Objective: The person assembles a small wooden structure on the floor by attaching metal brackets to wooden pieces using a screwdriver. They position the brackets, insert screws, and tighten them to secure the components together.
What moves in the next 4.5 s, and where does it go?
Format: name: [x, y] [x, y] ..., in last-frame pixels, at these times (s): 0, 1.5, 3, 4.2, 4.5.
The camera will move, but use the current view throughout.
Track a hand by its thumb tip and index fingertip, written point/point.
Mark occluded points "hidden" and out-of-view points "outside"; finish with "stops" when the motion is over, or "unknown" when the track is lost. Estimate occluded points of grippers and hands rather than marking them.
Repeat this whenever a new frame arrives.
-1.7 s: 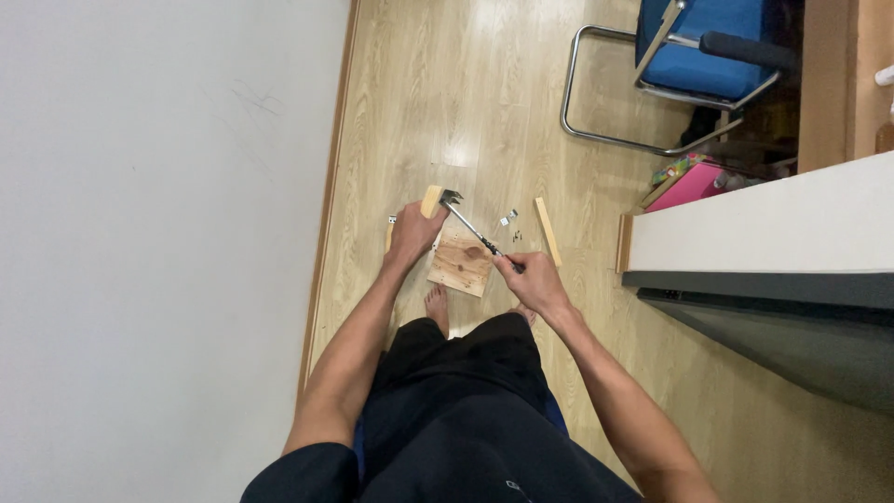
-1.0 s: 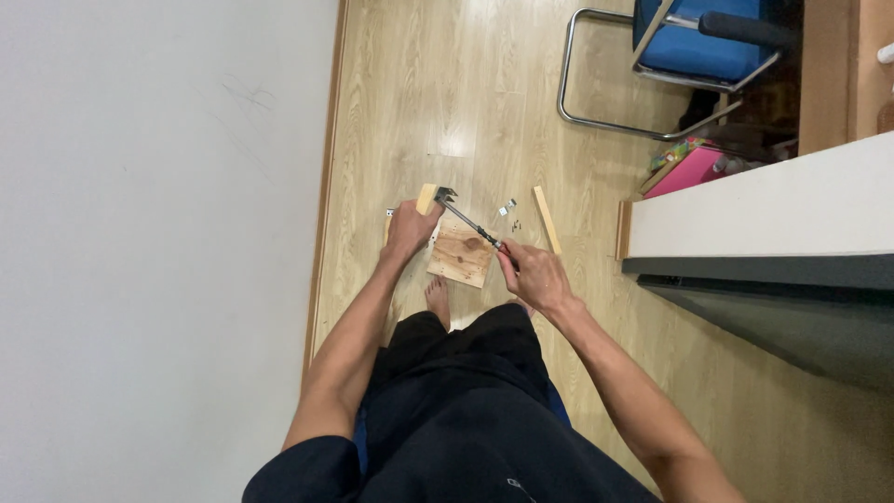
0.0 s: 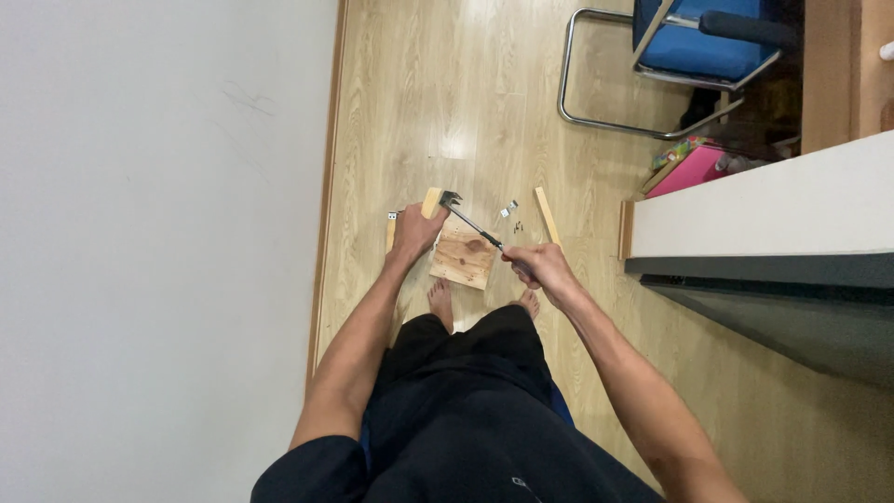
right hand: [508, 249]/[506, 263] [507, 262]/[514, 256] [510, 268]/[514, 263] [502, 264]/[508, 244] [520, 254]/[504, 262]

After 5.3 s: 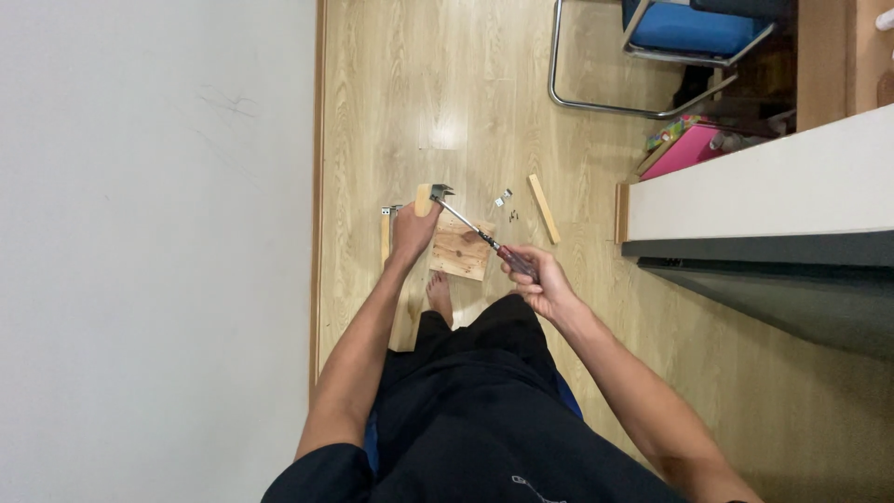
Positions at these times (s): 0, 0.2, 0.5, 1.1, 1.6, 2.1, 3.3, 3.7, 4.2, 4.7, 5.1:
wooden leg: [422, 204] [422, 204] [418, 204] [418, 203] [416, 205] [416, 204] [412, 277] stops
right hand: [516, 245]/[499, 252] [502, 254]/[495, 266] [496, 258]/[501, 244] [497, 253]/[506, 251] [505, 245]/[493, 266] [492, 255]/[502, 248] stops

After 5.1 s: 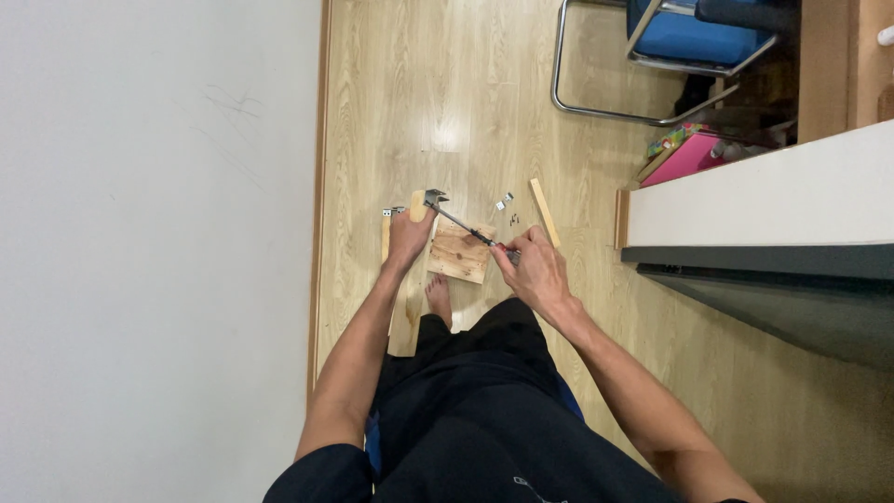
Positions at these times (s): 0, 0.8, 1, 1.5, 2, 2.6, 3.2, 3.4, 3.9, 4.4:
screwdriver with red and black handle: [478, 235] [478, 234] [478, 233] [481, 193] [477, 193] [492, 185] [561, 209] [562, 215] [551, 212] [548, 206]
wooden leg: [413, 279] [415, 274] [416, 271] [435, 283] [443, 291] [441, 295] [463, 299] [469, 294] [486, 261] [487, 264]
metal angle bracket: [432, 197] [431, 193] [428, 190] [468, 198] [480, 206] [480, 207] [456, 220] [458, 218] [471, 201] [475, 211]
left hand: [436, 206]/[427, 220] [436, 203]/[428, 219] [435, 199]/[429, 218] [472, 205]/[462, 215] [484, 218]/[469, 219] [479, 217]/[470, 218] [464, 231]/[467, 248] [468, 231]/[471, 247] [480, 216]/[483, 228] [483, 224]/[486, 236]
right hand: [493, 251]/[509, 251] [495, 257]/[511, 251] [499, 260]/[511, 254] [484, 217]/[489, 221] [483, 217]/[498, 227] [488, 223]/[496, 222] [537, 233]/[540, 234] [542, 234]/[545, 235] [535, 228]/[537, 228] [534, 218]/[539, 220]

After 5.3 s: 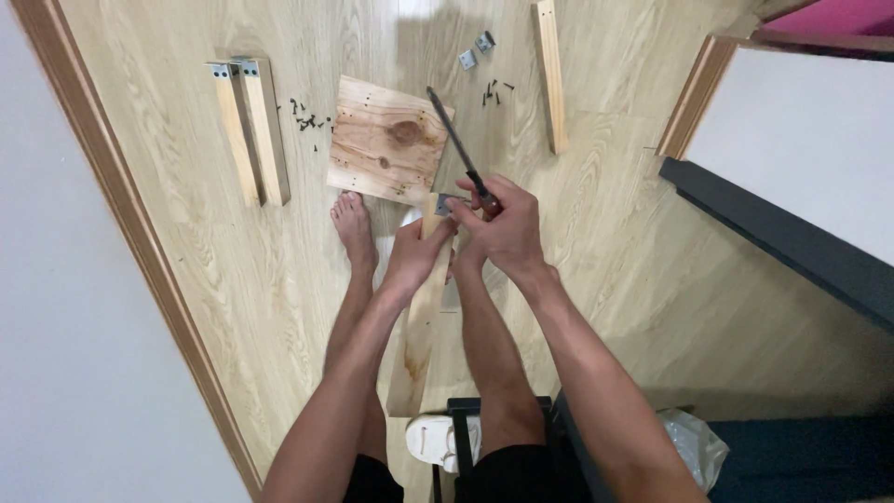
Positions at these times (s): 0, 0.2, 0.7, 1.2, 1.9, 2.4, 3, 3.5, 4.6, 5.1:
screwdriver with red and black handle: [467, 161] [464, 159] [517, 30] [522, 55] [513, 214] [487, 258] [489, 327] [535, 362] [590, 493] [523, 429]
wooden leg: [423, 305] [424, 297] [419, 261] [415, 243] [391, 296] [380, 270] [378, 347] [391, 379] [346, 361] [314, 376]
metal angle bracket: [447, 204] [451, 196] [492, 61] [479, 52] [463, 40] stops
metal angle bracket: hidden hidden hidden hidden [361, 171] [369, 164] [392, 216] [415, 220] [398, 324] [384, 343]
left hand: [453, 216]/[455, 234] [459, 212]/[459, 230] [442, 187]/[436, 197] [434, 184]/[432, 189] [379, 209]/[386, 212] [376, 216]/[363, 186] [403, 241]/[377, 223] [420, 250]/[366, 219] [407, 378]/[340, 336] [386, 403]/[309, 353]
right hand: [453, 205]/[462, 182] [462, 190]/[469, 186] [497, 51]/[505, 56] [514, 54]/[525, 63] [523, 261]/[535, 243] [505, 315]/[517, 278] [524, 377]/[533, 337] [574, 402]/[576, 379] outside/[668, 466] [579, 463]/[556, 466]

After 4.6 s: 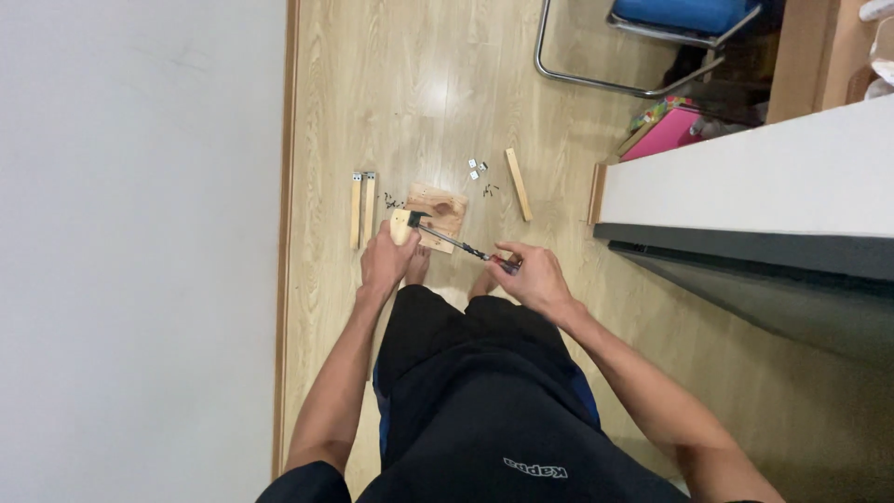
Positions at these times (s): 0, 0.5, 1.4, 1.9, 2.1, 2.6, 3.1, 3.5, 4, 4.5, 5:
screwdriver with red and black handle: [471, 250] [458, 252] [457, 246] [462, 248] [460, 245] [461, 243] stops
wooden leg: [398, 231] [389, 219] [386, 208] [391, 209] [390, 209] [390, 207] [391, 207] [390, 205] [389, 204] [370, 274] [367, 269]
metal angle bracket: [416, 218] [410, 212] [406, 199] [410, 199] [410, 199] [408, 197] [409, 198] [406, 196] [407, 195] [403, 189] [402, 187]
left hand: [418, 232]/[397, 229] [409, 224]/[387, 222] [405, 211]/[385, 212] [409, 213]/[393, 210] [409, 213]/[392, 211] [408, 211]/[392, 210] [407, 211]/[393, 209] [406, 211]/[392, 209] [405, 209]/[393, 206] [402, 202]/[396, 207] [404, 192]/[396, 210]
right hand: [492, 264]/[500, 247] [479, 267]/[477, 283] [475, 268]/[479, 263] [483, 263]/[486, 269] [480, 268]/[491, 261] [481, 266]/[495, 262] [479, 265]/[491, 257] [477, 263]/[495, 257] [475, 261]/[493, 248] stops

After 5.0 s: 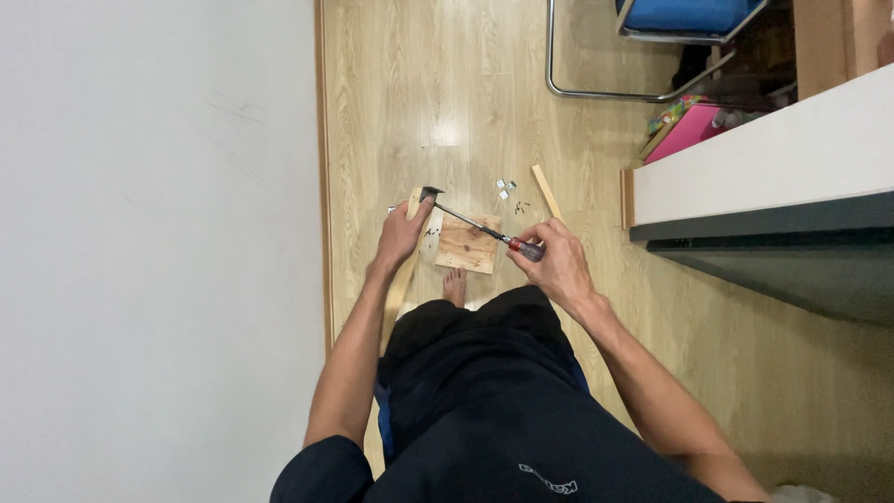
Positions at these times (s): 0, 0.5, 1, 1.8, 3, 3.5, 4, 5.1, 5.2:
screwdriver with red and black handle: [489, 232] [540, 219] [512, 184] [521, 183] [568, 211] [558, 193] [546, 212] [514, 245] [515, 247]
wooden leg: [401, 277] [424, 196] [439, 277] [441, 277] [477, 298] [489, 289] [478, 277] [463, 288] [465, 292]
metal angle bracket: [429, 194] [441, 181] [475, 185] [487, 187] [469, 233] [479, 240] [479, 229] stops
small black screw: hidden hidden hidden [487, 193] [542, 223] [540, 211] [526, 200] stops
left hand: [431, 198]/[425, 218] [444, 186]/[432, 203] [477, 193]/[458, 208] [481, 191]/[463, 208] [460, 230]/[478, 249] [483, 239]/[487, 257] [482, 228]/[480, 238] [481, 233]/[470, 239] [482, 235]/[469, 244]
right hand: [511, 253]/[521, 243] [509, 249]/[514, 248] [484, 196]/[479, 207] [487, 196]/[487, 198] [543, 227]/[550, 228] [544, 211]/[548, 210] [544, 228]/[545, 230] [528, 254]/[527, 244] [527, 253]/[527, 249]

